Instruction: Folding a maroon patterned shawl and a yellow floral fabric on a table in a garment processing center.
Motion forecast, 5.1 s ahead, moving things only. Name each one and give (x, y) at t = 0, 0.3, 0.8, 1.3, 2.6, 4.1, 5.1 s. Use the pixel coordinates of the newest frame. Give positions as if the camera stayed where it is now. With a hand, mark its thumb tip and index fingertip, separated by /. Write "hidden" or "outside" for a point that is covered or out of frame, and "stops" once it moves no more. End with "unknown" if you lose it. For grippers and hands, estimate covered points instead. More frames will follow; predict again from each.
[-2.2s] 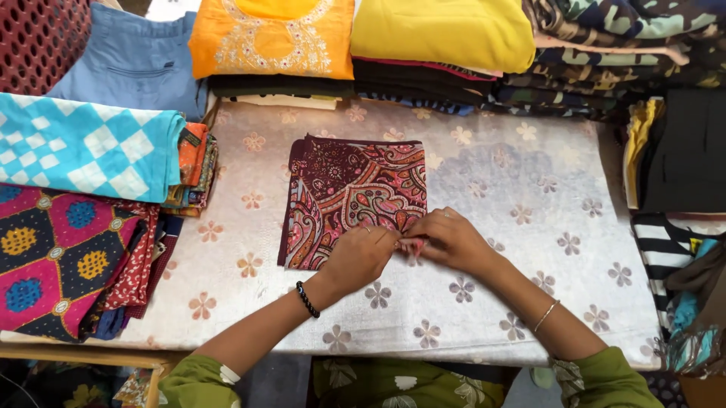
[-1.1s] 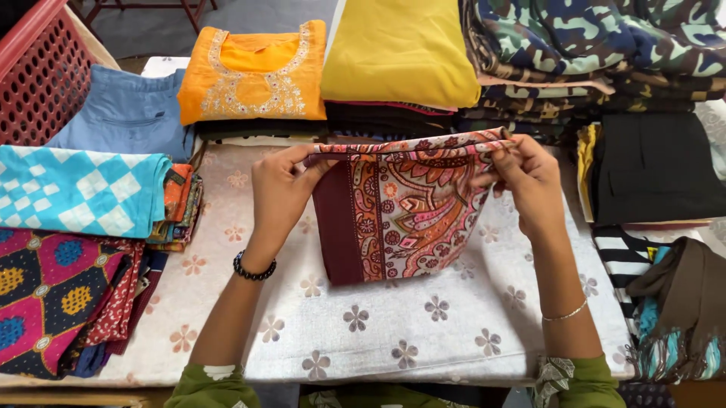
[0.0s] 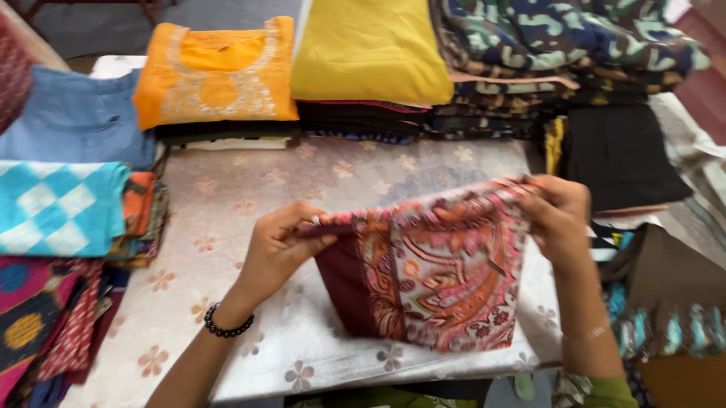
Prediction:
maroon paisley shawl: (422, 272) (387, 249) (385, 228) (377, 216) (379, 217) (381, 223) (377, 223)
left hand: (331, 245)/(331, 230) (322, 208)/(325, 202) (322, 183)/(316, 174) (325, 172)/(313, 157) (341, 257)/(334, 269) (330, 296)/(340, 273) (315, 225)/(302, 205)
right hand: (520, 198)/(515, 201) (435, 182)/(433, 186) (430, 167)/(430, 158) (371, 207)/(380, 184) (385, 207)/(382, 211) (459, 235)/(436, 240) (440, 206)/(438, 186)

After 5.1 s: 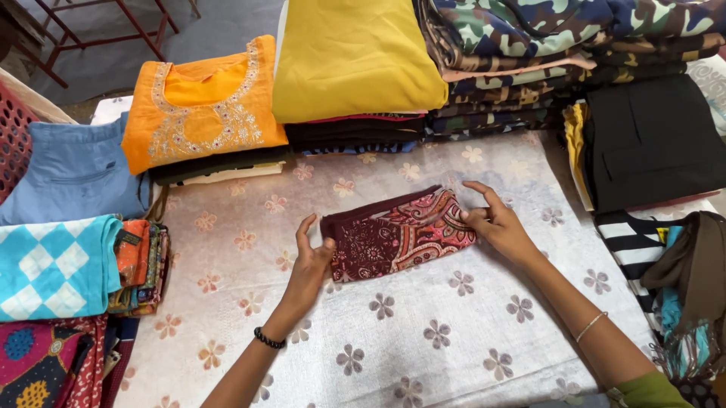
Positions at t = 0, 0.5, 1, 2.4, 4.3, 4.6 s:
maroon paisley shawl: (397, 235) (401, 230) (405, 211) (64, 235) (69, 249) (69, 249)
left hand: (331, 240)/(319, 218) (344, 246)/(324, 225) (350, 220)/(339, 205) (76, 213)/(60, 201) outside outside
right hand: (465, 214)/(462, 191) (465, 222)/(464, 205) (441, 202)/(443, 200) (103, 264)/(84, 242) unknown

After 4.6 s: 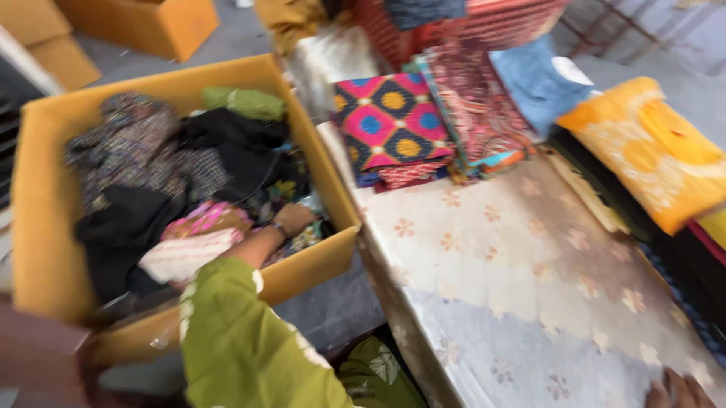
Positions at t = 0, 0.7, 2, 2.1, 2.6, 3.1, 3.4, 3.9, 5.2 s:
yellow floral fabric: (304, 236) (346, 196) outside outside (704, 386) (708, 398) (679, 384) (695, 380) (682, 383)
left hand: (309, 220)/(309, 220) (321, 157)/(318, 153) (588, 350)/(616, 335) (593, 344)/(607, 334) (595, 289)/(607, 296) (598, 279)/(609, 298) (608, 286)/(598, 259) (582, 273)/(606, 248) (539, 316)/(564, 300)

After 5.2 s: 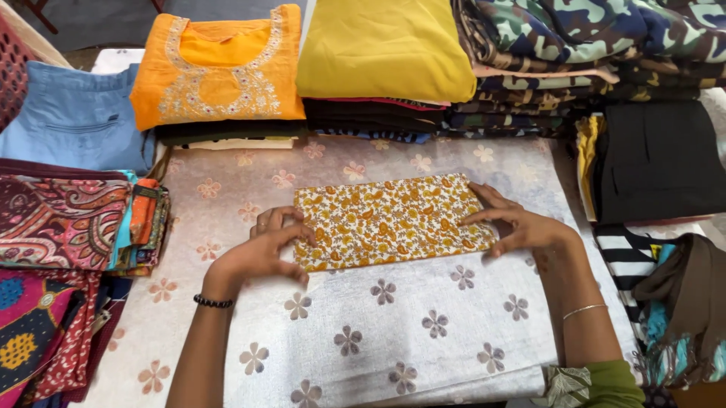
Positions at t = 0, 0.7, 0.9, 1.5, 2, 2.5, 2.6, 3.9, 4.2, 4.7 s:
yellow floral fabric: (391, 222) (401, 226) (406, 217) (413, 231) (403, 210) (401, 217) (400, 216) (397, 208) stops
left hand: (309, 278)/(311, 240) (302, 257)/(307, 250) (299, 222)/(306, 217) (337, 250)/(335, 215) (331, 242)/(317, 186) (321, 242)/(317, 198) (329, 238)/(330, 205) (397, 278)/(398, 256) (383, 252)/(382, 245) (389, 186)/(380, 180)
right hand: (491, 256)/(464, 219) (514, 207)/(511, 213) (515, 178)/(507, 184) (499, 214)/(485, 184) (490, 196)/(484, 170) (486, 207)/(478, 184) (488, 208)/(478, 191) (422, 233)/(419, 223) (410, 259)/(413, 251) (411, 243)/(414, 242)

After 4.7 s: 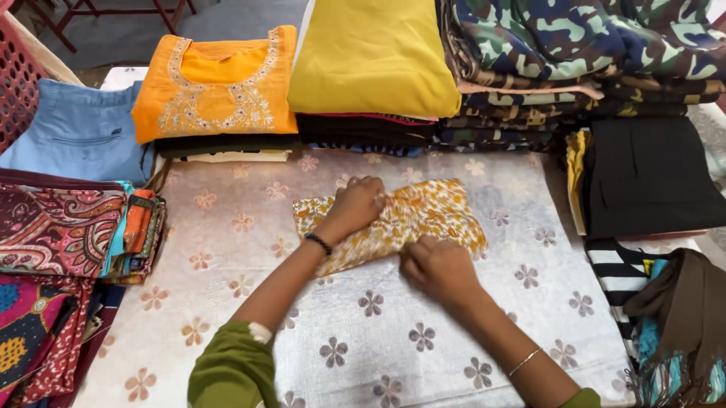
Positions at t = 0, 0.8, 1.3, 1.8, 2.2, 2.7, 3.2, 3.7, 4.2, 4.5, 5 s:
yellow floral fabric: (391, 224) (381, 231) (381, 233) (381, 231) (377, 231) (371, 230) (366, 164) (374, 236) (385, 246) (383, 202) (388, 226)
left hand: (386, 199)/(378, 193) (338, 240)/(345, 236) (339, 240)/(347, 231) (351, 253)/(354, 224) (347, 253)/(354, 228) (338, 239)/(339, 219) (327, 151)/(325, 131) (356, 263)/(362, 240) (361, 220)/(360, 190) (314, 177)/(310, 171) (319, 308)/(322, 299)
right hand: (406, 255)/(409, 254) (441, 222)/(431, 217) (445, 221)/(436, 214) (444, 224)/(453, 208) (438, 231)/(442, 201) (436, 230)/(432, 216) (446, 159)/(442, 151) (436, 251)/(427, 241) (406, 202)/(410, 200) (466, 152)/(467, 150) (521, 254)/(515, 254)

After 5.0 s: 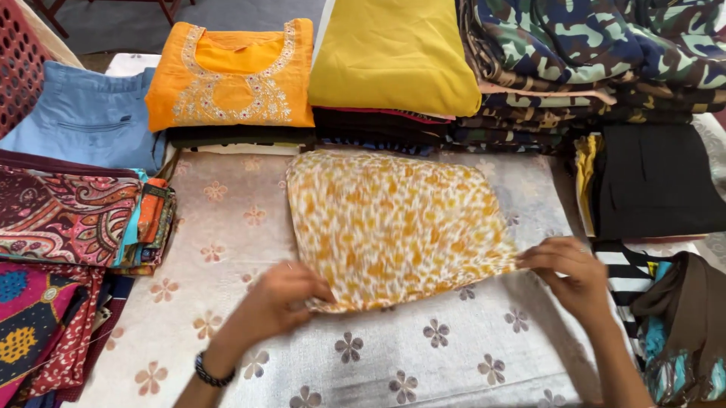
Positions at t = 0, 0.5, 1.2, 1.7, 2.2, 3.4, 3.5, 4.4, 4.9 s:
yellow floral fabric: (397, 230) (403, 265) (396, 242) (392, 233) (388, 230) (386, 247) (385, 247) (396, 191) (401, 208)
left hand: (327, 311)/(331, 303) (342, 359)/(348, 343) (322, 249)/(323, 218) (312, 229)/(303, 196) (352, 263)/(344, 229) (376, 221)/(364, 201) (374, 218)/(365, 211) (354, 180)/(352, 162) (360, 237)/(358, 238)
right hand: (527, 262)/(522, 262) (531, 312)/(513, 308) (470, 217)/(465, 201) (463, 203)/(459, 184) (421, 234)/(420, 203) (399, 291)/(402, 285) (397, 289)/(404, 286) (459, 175)/(458, 164) (460, 235)/(458, 235)

